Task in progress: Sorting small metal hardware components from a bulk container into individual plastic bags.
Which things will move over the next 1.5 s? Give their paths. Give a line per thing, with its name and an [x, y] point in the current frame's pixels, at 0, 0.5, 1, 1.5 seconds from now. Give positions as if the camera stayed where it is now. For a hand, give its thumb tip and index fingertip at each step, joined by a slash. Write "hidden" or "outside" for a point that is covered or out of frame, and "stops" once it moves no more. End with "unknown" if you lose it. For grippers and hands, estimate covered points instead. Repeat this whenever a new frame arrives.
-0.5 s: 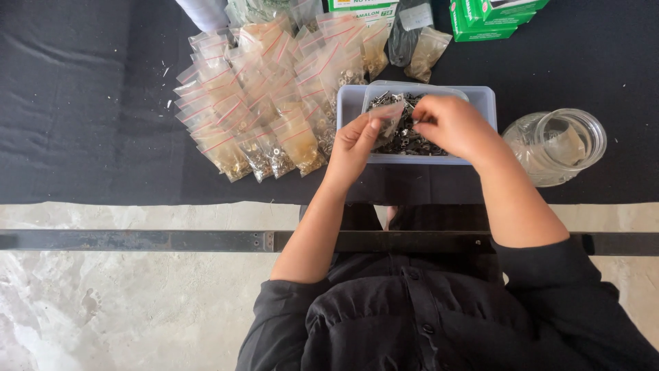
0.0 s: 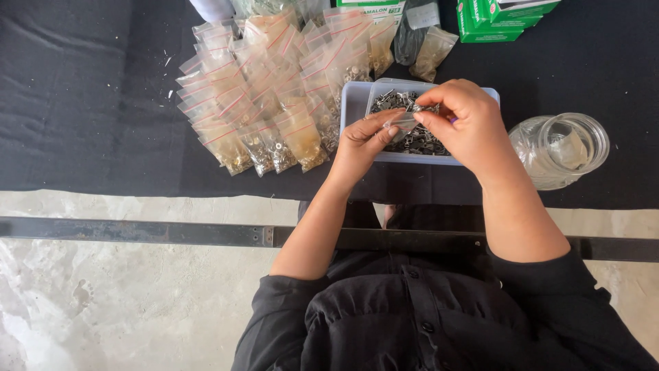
small metal hardware piece: [419, 107] [406, 116] hidden hidden
left hand: [399, 129]/[403, 114] [401, 130]/[403, 113] [395, 127]/[400, 109] [400, 136]/[394, 97]

